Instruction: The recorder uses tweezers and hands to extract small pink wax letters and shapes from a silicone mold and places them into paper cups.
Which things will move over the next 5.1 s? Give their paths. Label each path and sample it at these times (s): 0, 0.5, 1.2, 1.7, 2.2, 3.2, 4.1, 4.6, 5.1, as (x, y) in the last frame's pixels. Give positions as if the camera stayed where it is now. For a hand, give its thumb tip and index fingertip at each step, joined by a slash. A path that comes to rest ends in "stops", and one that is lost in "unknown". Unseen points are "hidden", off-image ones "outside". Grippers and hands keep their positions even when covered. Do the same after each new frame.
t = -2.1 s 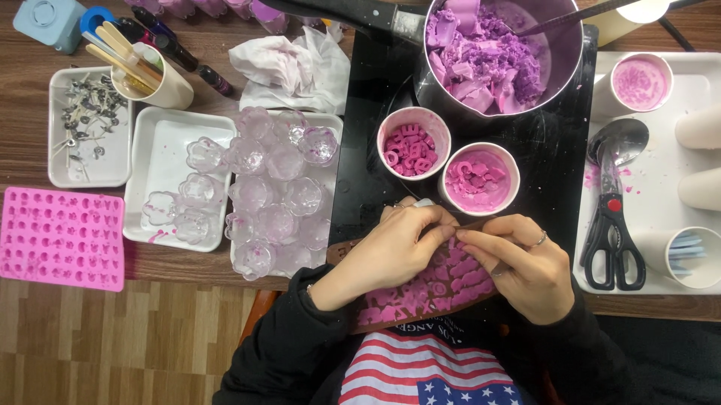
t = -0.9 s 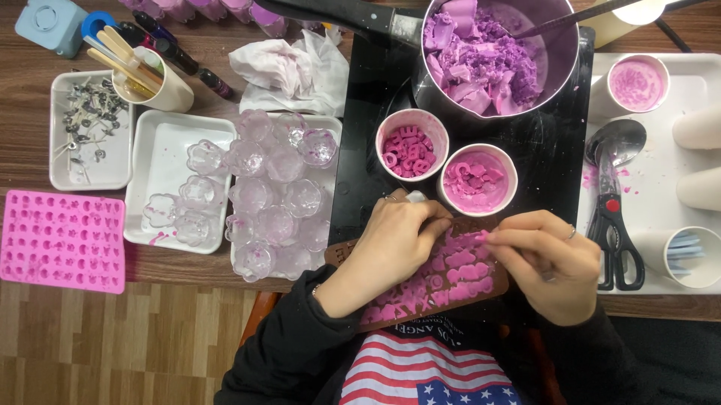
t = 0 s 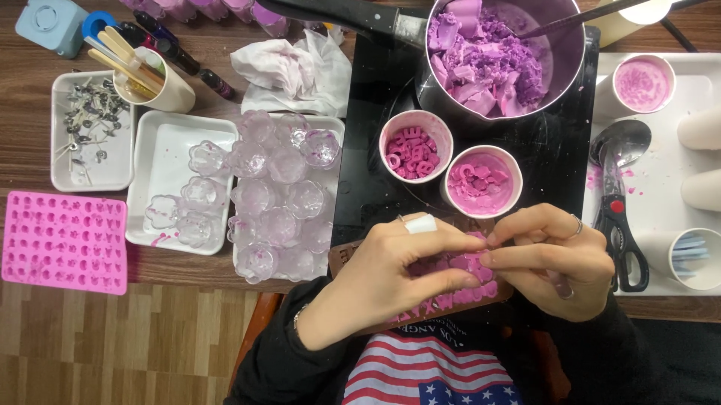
metal tweezers: (555, 277) (550, 260) (578, 227) (585, 197) (584, 187) (566, 186) (574, 190) (577, 191) (571, 198)
small pink wax letter: (481, 258) (469, 251) (492, 207) (483, 196) (482, 189) (488, 194) (488, 188) (489, 188) (492, 201)
left hand: (470, 283)/(484, 243) (475, 267)/(481, 236) (491, 230)/(489, 192) (480, 205)/(486, 164) (470, 198)/(475, 177) (475, 197)/(483, 180) (474, 195)/(483, 173) (480, 200)/(487, 175) (490, 211)/(493, 178)
right hand: (488, 262)/(489, 255) (482, 251)/(483, 241) (503, 206)/(508, 192) (583, 184)/(535, 184) (633, 175)/(565, 181) (555, 181)/(552, 170) (549, 184)/(550, 167) (548, 183)/(552, 167) (538, 191)/(542, 175)

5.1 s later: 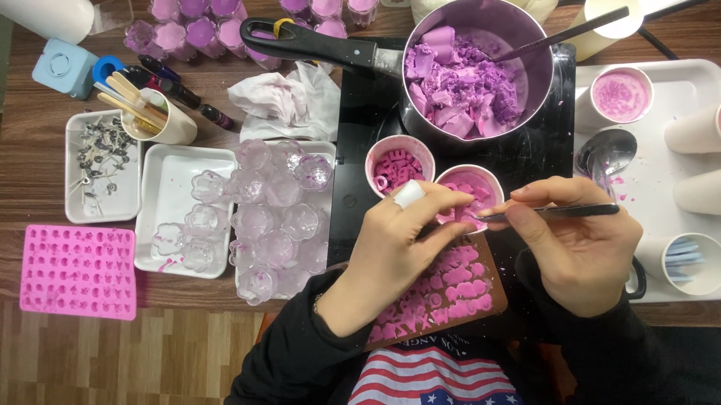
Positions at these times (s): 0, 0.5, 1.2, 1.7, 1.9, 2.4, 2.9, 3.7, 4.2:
metal tweezers: (548, 214) (546, 215) (545, 212) (548, 209) (549, 209) (545, 208) (556, 202) (554, 209) (539, 203)
small pink wax letter: (472, 219) (473, 218) (475, 219) (474, 216) (474, 215) (474, 213) (470, 204) stops
left hand: (470, 228)/(470, 197) (467, 224)/(470, 199) (465, 226)/(478, 199) (475, 218)/(472, 198) (474, 217)/(474, 198) (476, 222)/(476, 196) (469, 212)/(470, 188) (470, 215)/(473, 187) (467, 209)/(474, 187)
right hand: (517, 208)/(519, 192) (512, 208)/(515, 197) (511, 205)/(516, 193) (516, 203)/(519, 192) (516, 203)/(522, 190) (513, 204)/(516, 190) (524, 191)/(530, 181) (518, 199)/(525, 190) (504, 198)/(513, 181)

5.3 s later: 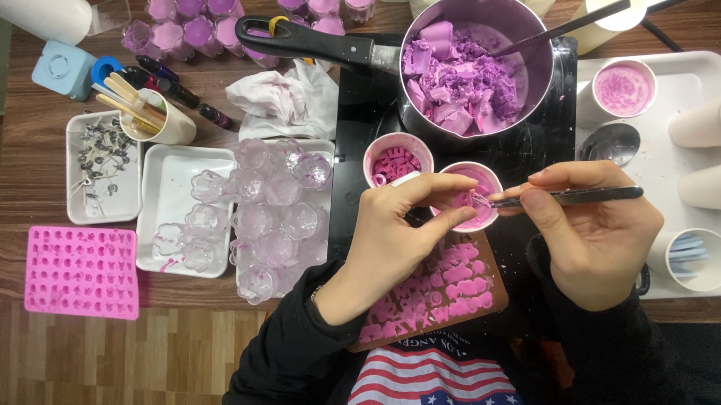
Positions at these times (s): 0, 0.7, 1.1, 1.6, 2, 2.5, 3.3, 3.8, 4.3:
metal tweezers: (564, 198) (564, 197) (567, 194) (560, 191) (558, 197) (547, 196) (552, 202) (549, 204) (556, 200)
left hand: (471, 212)/(473, 182) (463, 220)/(475, 187) (465, 214)/(468, 180) (467, 213)/(466, 182) (462, 212)/(464, 181) (455, 206)/(459, 173) (457, 215)/(457, 186) stops
right hand: (532, 189)/(537, 175) (532, 188)/(537, 174) (538, 187)/(541, 175) (534, 181)/(536, 178) (526, 189)/(532, 183) (513, 190)/(516, 177) (522, 195)/(526, 183) (518, 198)/(524, 184) (525, 191)/(530, 177)

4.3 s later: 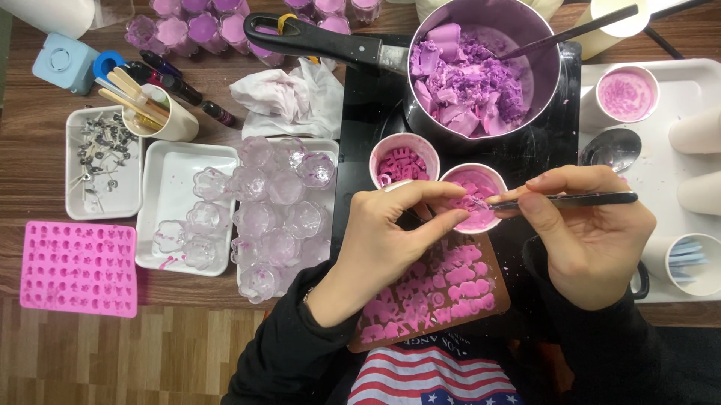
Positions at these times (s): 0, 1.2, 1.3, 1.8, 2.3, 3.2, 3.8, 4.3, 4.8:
metal tweezers: (561, 201) (533, 205) (531, 206) (527, 208) (530, 209) (548, 240) (472, 287) (480, 278) (462, 306)
small pink wax letter: (469, 202) (448, 210) (461, 215) (468, 213) (465, 213) hidden hidden hidden hidden
left hand: (461, 214)/(462, 187) (440, 218)/(451, 192) (454, 225)/(463, 200) (460, 224)/(461, 204) (457, 217)/(444, 210) (434, 231)/(442, 206) (402, 299)/(395, 262) (409, 294)/(402, 256) (421, 302)/(415, 244)
right hand: (530, 192)/(535, 179) (500, 206)/(506, 185) (497, 207)/(508, 186) (495, 208)/(504, 187) (502, 210)/(510, 191) (513, 233)/(520, 223) (444, 287)/(436, 268) (456, 277)/(452, 262) (436, 295)/(430, 278)

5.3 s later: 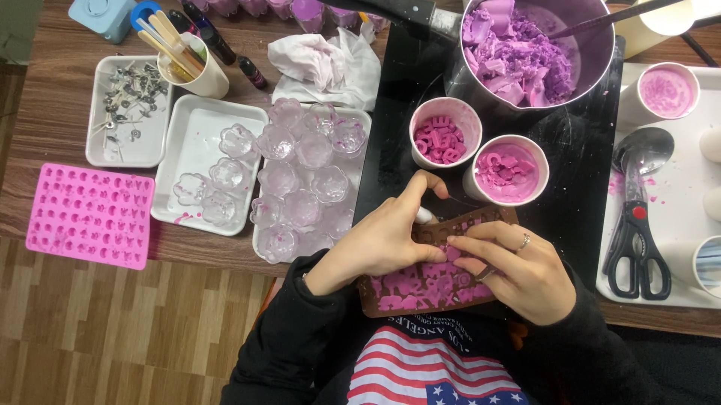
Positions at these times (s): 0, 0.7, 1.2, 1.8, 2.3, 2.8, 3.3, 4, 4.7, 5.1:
metal tweezers: (486, 271) (482, 275) (484, 283) (483, 289) (483, 293) (547, 280) (570, 216) (598, 199) (598, 228) (534, 270)
small pink wax letter: (448, 250) (448, 250) (448, 250) (448, 250) (449, 257) (491, 232) (514, 172) (539, 170) hidden hidden
left hand: (444, 260)/(441, 193) (445, 256)/(438, 190) (446, 248)/(436, 197) (445, 248)/(437, 198) (443, 249)/(434, 198) (443, 247)/(434, 193) (443, 242)/(438, 193) (442, 240)/(441, 191) (425, 239)/(420, 198) (409, 258)/(403, 219)
right hand: (460, 267)/(454, 239) (455, 266)/(449, 240) (467, 270)/(446, 244) (465, 273)/(442, 245) (470, 274)/(456, 255) (502, 241)/(502, 231) (519, 177)/(531, 161) (549, 162)/(550, 154) (540, 192)/(544, 171) (490, 244)/(492, 232)

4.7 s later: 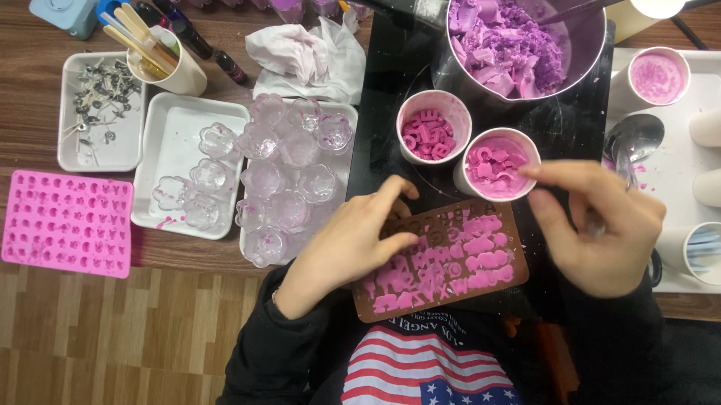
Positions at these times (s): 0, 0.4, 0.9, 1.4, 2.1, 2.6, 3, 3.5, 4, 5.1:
metal tweezers: (591, 225) (526, 269) (476, 276) (482, 275) (482, 275) (481, 270) (489, 264) (542, 234) (553, 226) (594, 162)
small pink wax letter: hidden hidden (429, 245) (429, 245) (429, 245) (434, 240) (440, 238) (478, 218) (483, 217) (517, 168)
left hand: (416, 238)/(410, 196) (400, 257)/(393, 218) (417, 256)/(412, 215) (422, 252)/(421, 194) (422, 249)/(419, 195) (421, 250)/(418, 203) (422, 247)/(417, 206) (430, 233)/(424, 202) (479, 228)/(481, 201) (488, 185)/(502, 152)
right hand: (532, 188)/(535, 167) (482, 242)/(483, 230) (444, 253)/(436, 236) (445, 260)/(437, 236) (448, 254)/(440, 235) (451, 247)/(448, 232) (454, 245)/(454, 228) (491, 230)/(486, 217) (497, 229)/(492, 213) (613, 148)/(570, 161)

